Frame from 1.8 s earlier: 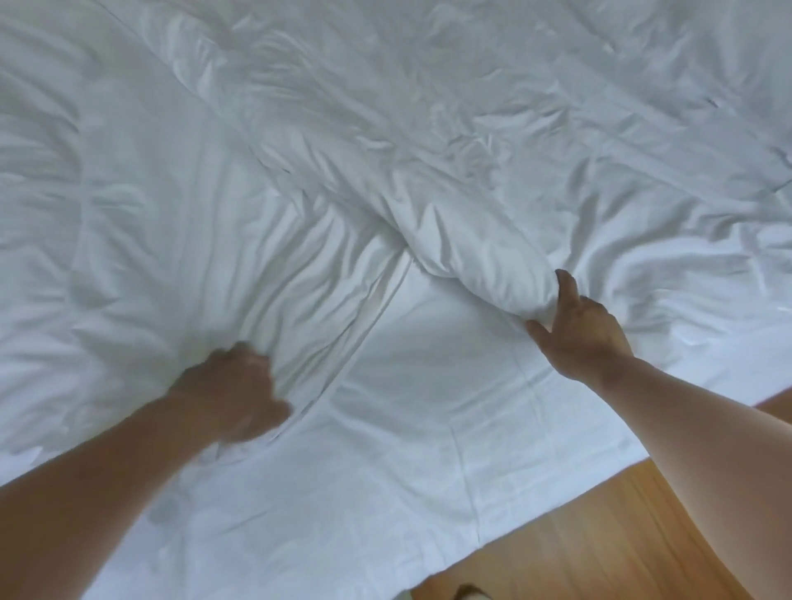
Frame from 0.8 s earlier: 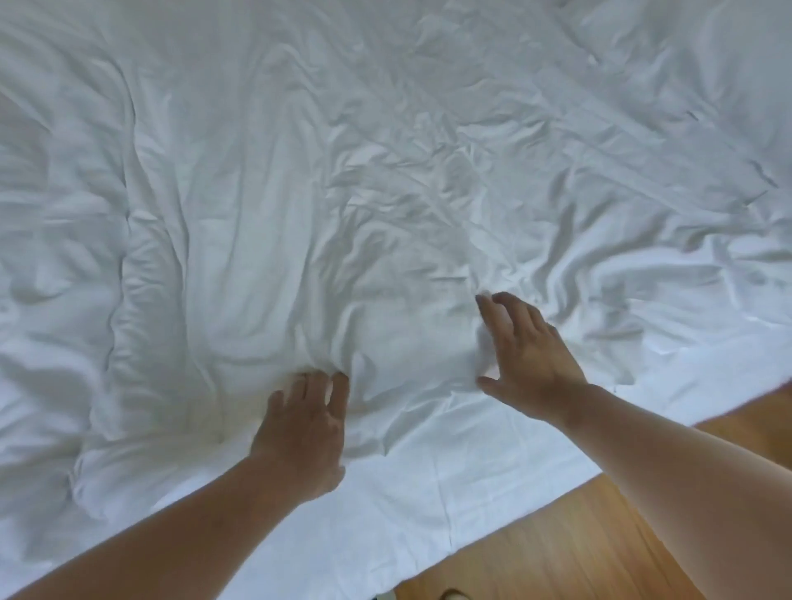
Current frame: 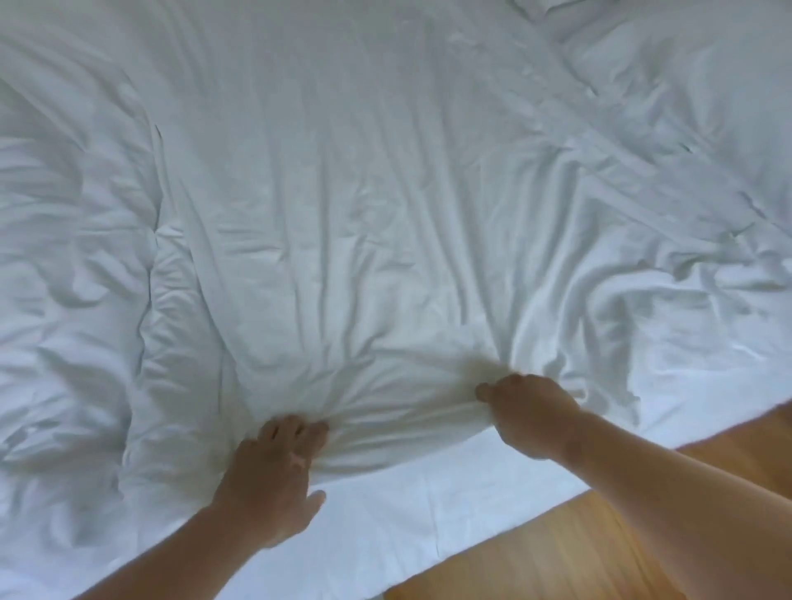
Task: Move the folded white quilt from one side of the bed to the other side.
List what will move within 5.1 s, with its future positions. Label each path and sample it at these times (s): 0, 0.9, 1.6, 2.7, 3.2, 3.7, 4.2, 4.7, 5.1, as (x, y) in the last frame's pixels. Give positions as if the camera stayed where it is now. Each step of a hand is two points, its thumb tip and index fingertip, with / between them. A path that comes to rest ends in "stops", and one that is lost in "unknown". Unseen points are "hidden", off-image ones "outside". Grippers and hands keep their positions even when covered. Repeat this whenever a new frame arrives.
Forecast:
white quilt: (371, 216) (330, 237) (161, 232) outside outside (12, 211) outside outside outside
left hand: (322, 510)/(323, 439) (295, 593)/(306, 532) outside outside outside outside outside outside outside
right hand: (503, 414)/(478, 396) (444, 461)/(432, 441) outside outside outside outside outside outside outside

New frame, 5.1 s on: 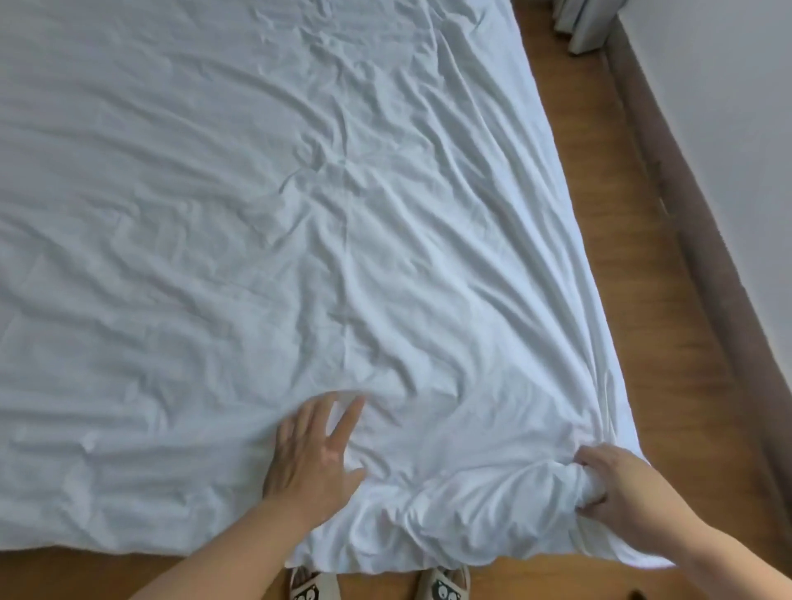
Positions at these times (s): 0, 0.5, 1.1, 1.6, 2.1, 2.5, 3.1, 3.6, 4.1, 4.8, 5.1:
white quilt: (260, 235) (302, 283) (425, 358) (453, 374) (233, 244) hidden hidden hidden hidden outside outside
left hand: (366, 490)/(354, 410) (377, 438)/(367, 381) outside/(535, 553) outside outside unknown
right hand: (577, 516)/(578, 482) (553, 506)/(611, 438) outside outside outside outside unknown

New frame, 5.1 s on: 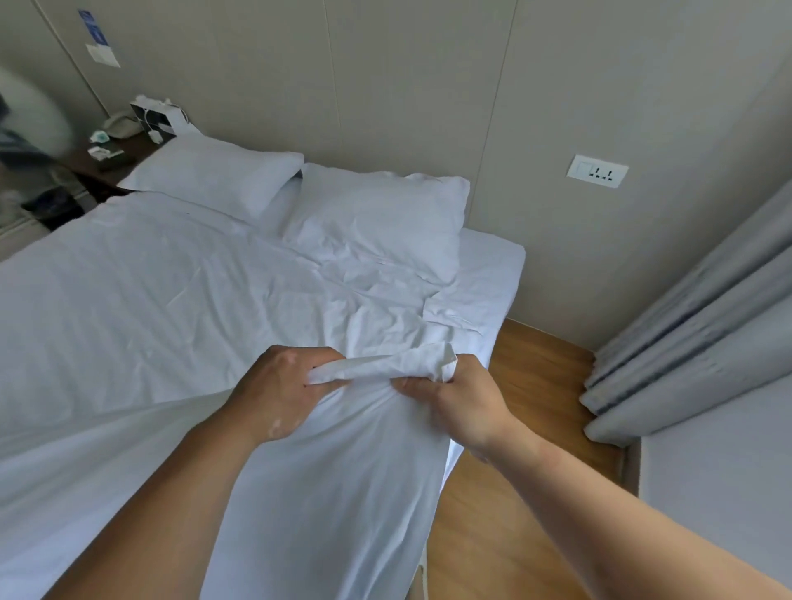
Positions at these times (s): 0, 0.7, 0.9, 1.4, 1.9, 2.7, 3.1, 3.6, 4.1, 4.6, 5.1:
white quilt: (235, 384) (313, 267) (341, 261) (424, 307) (399, 322) (370, 301) (316, 343) (239, 412) (232, 507) (278, 507) (316, 431)
left hand: (344, 381)/(342, 381) (379, 314)/(382, 311) (400, 290)/(402, 287) (457, 290)/(450, 292) (403, 294)/(397, 295) (415, 295)/(408, 281) (353, 441)/(326, 452) outside outside outside (365, 490)/(337, 484)
right hand: (397, 378)/(397, 378) (415, 301)/(418, 309) (433, 279)/(434, 285) (476, 293)/(477, 298) (475, 302)/(476, 313) (468, 298)/(475, 279) (421, 344)/(415, 335) (314, 480)/(303, 462) outside/(281, 570) outside/(319, 588) (376, 458)/(359, 434)

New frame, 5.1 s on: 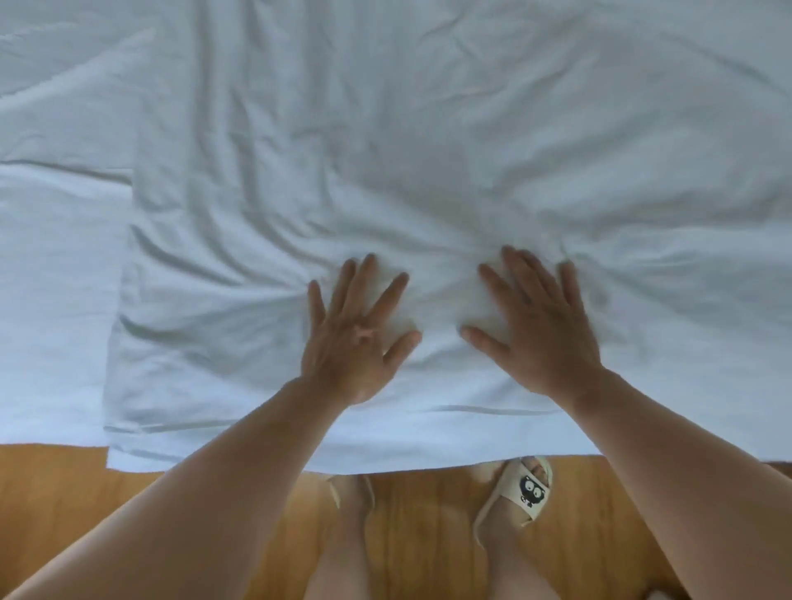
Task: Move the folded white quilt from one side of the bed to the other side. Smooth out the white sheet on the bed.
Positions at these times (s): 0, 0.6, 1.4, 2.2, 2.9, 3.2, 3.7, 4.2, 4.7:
white quilt: (458, 186) (654, 144) (674, 167) (581, 205) (534, 159) (445, 134) (319, 145) (505, 74) (505, 74)
left hand: (411, 332)/(397, 280) (767, 406)/(781, 298) (737, 428)/(743, 374) (411, 354)/(347, 314) (364, 425)/(329, 349) (205, 371)/(155, 337) (174, 375)/(141, 372) outside outside
right hand: (471, 324)/(492, 270) outside outside outside (603, 387)/(630, 334) (436, 369)/(466, 305) (238, 420)/(259, 325) (66, 432)/(140, 328) outside

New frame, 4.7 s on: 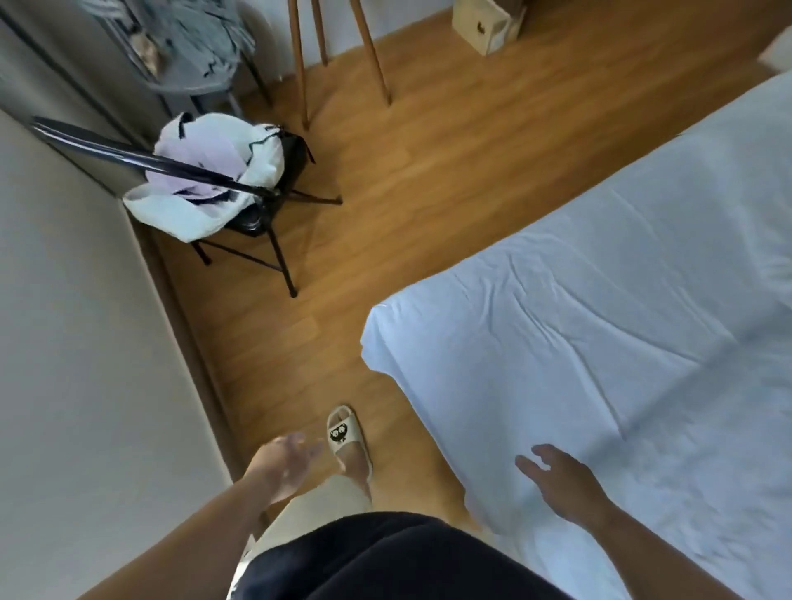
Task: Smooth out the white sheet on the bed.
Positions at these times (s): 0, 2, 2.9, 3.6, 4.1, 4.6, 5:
left hand: (315, 437)/(302, 433) outside outside outside outside outside outside
right hand: (515, 459)/(530, 452) (656, 13)/(651, 15) outside outside outside outside outside

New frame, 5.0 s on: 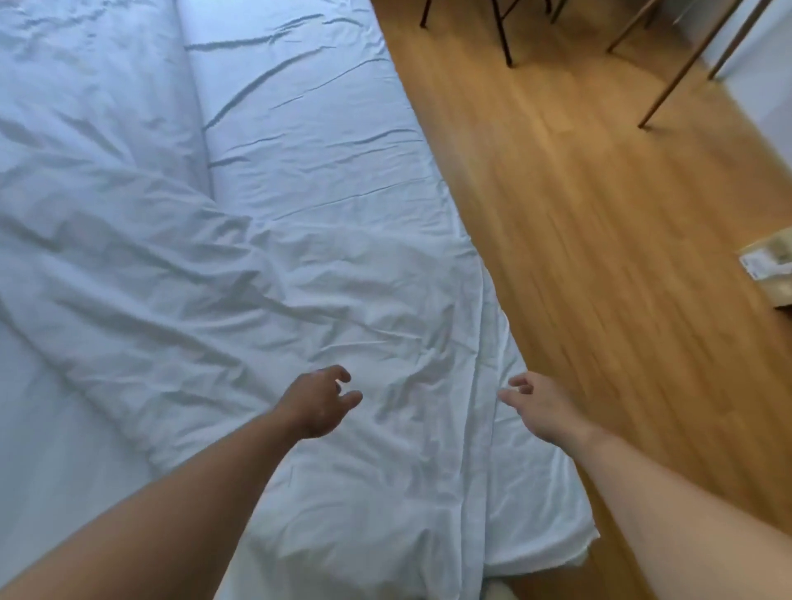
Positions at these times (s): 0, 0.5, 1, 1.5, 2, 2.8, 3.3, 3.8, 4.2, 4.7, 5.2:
white quilt: (210, 322) (287, 272) (131, 323) outside outside outside outside outside outside outside outside
left hand: (361, 392)/(349, 382) (410, 278)/(403, 245) (361, 380)/(355, 369) outside/(118, 596) outside outside outside outside outside outside outside
right hand: (498, 390)/(507, 386) (436, 299)/(467, 261) (394, 400)/(403, 368) outside outside outside outside outside outside outside outside

